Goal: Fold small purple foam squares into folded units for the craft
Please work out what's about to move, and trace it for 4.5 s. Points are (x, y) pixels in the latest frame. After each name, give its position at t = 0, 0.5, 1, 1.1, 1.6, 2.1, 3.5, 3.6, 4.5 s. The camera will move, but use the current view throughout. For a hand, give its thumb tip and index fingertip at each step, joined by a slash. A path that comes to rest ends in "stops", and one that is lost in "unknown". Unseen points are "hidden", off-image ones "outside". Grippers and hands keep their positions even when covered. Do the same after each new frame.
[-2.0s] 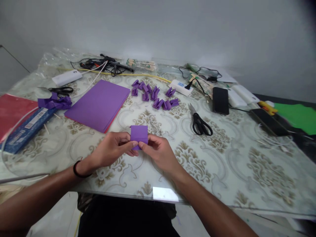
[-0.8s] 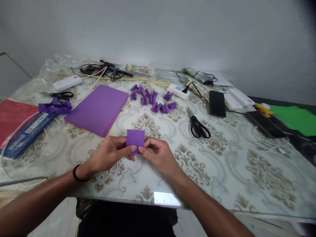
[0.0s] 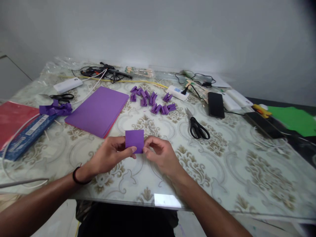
small purple folded square: (134, 141) (138, 160) (136, 159) (135, 159) (134, 158) (130, 151) (140, 159) (139, 160) (137, 162)
left hand: (136, 148)/(137, 151) (128, 146)/(143, 149) (137, 148)/(137, 150) (138, 152)/(135, 157) (136, 150)/(134, 157) (132, 144)/(128, 151) (136, 155)/(132, 153) (136, 155)/(132, 153) (136, 156)/(135, 156)
right hand: (142, 148)/(146, 150) (140, 147)/(141, 154) (140, 152)/(143, 154) (140, 153)/(142, 156) (139, 154)/(141, 154) (145, 150)/(148, 150) (139, 152)/(141, 153) (139, 153)/(140, 153) (138, 156)/(140, 157)

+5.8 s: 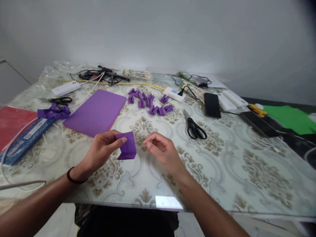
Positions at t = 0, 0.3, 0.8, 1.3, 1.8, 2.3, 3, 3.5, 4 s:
small purple folded square: (127, 145) (130, 154) (135, 150) (134, 152) (132, 149) (128, 166) (138, 139) (137, 139) (136, 144)
left hand: (127, 139)/(125, 143) (125, 148)/(132, 150) (126, 143)/(129, 140) (135, 151)/(123, 155) (129, 146)/(129, 139) (135, 158)/(133, 147) (119, 130)/(120, 129) (129, 150)/(132, 148) (131, 156)/(134, 152)
right hand: (143, 144)/(144, 145) (137, 144)/(133, 150) (141, 142)/(142, 142) (140, 145)/(140, 146) (140, 148)/(135, 147) (137, 160)/(134, 151) (141, 152)/(143, 152) (139, 152)/(141, 145) (140, 155)/(139, 148)

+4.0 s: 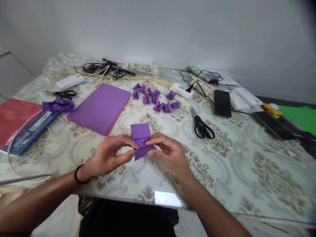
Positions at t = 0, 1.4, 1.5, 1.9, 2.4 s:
left hand: (136, 152)/(139, 148) (137, 144)/(135, 146) (137, 143)/(134, 146) (139, 141)/(131, 146) (141, 143)/(136, 141)
right hand: (145, 152)/(145, 144) (146, 143)/(151, 149) (147, 141)/(151, 149) (147, 142)/(150, 148) (145, 143)/(148, 149)

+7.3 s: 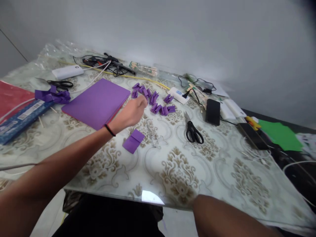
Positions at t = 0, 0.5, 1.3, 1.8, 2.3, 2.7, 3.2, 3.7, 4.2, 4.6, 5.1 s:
small purple folded square: (133, 141) (133, 141) (134, 135) (138, 127) (139, 129) (138, 133) (140, 135) (139, 134) (135, 138) stops
left hand: (144, 103)/(146, 112) (118, 83)/(117, 73) (130, 140)/(133, 141) (133, 136)/(133, 137) (134, 138)/(135, 140) (133, 138)/(130, 141) (134, 140)/(129, 143) (134, 137)/(125, 136) (137, 143)/(137, 141) (137, 142)/(136, 138) (135, 143)/(131, 140)

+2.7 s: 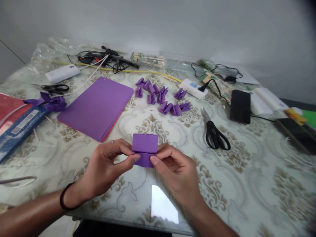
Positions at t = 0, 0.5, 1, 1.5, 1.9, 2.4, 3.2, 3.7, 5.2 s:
small purple folded square: (145, 150) (147, 154) (145, 152) (140, 155) (140, 153) (140, 153) (140, 167) (142, 172) (142, 164)
left hand: (138, 155)/(134, 160) (139, 159)/(132, 165) (139, 154)/(127, 154) (144, 162)/(143, 157) (144, 160)/(142, 155) (141, 161)/(136, 156) (143, 164)/(139, 169) (142, 168)/(136, 178) (141, 159)/(133, 171)
right hand: (150, 156)/(155, 164) (150, 159)/(157, 166) (150, 155)/(155, 163) (150, 156)/(153, 153) (148, 154)/(148, 161) (151, 154)/(149, 164) (145, 159)/(147, 169) (143, 162)/(148, 172) (145, 159)/(156, 172)

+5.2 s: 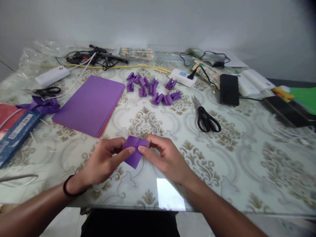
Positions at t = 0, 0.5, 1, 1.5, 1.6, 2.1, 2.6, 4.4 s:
left hand: (135, 147)/(129, 159) (137, 151)/(135, 158) (136, 147)/(135, 153) (135, 149)/(138, 150) (135, 149)/(138, 149) (135, 151)/(139, 152) (137, 152)/(132, 160) (139, 154)/(137, 158)
right hand: (138, 146)/(149, 157) (138, 147)/(144, 155) (137, 149)/(145, 158) (139, 145)/(142, 152) (139, 147)/(141, 152) (140, 148)/(140, 151) (138, 148)/(140, 154) (141, 145)/(144, 146)

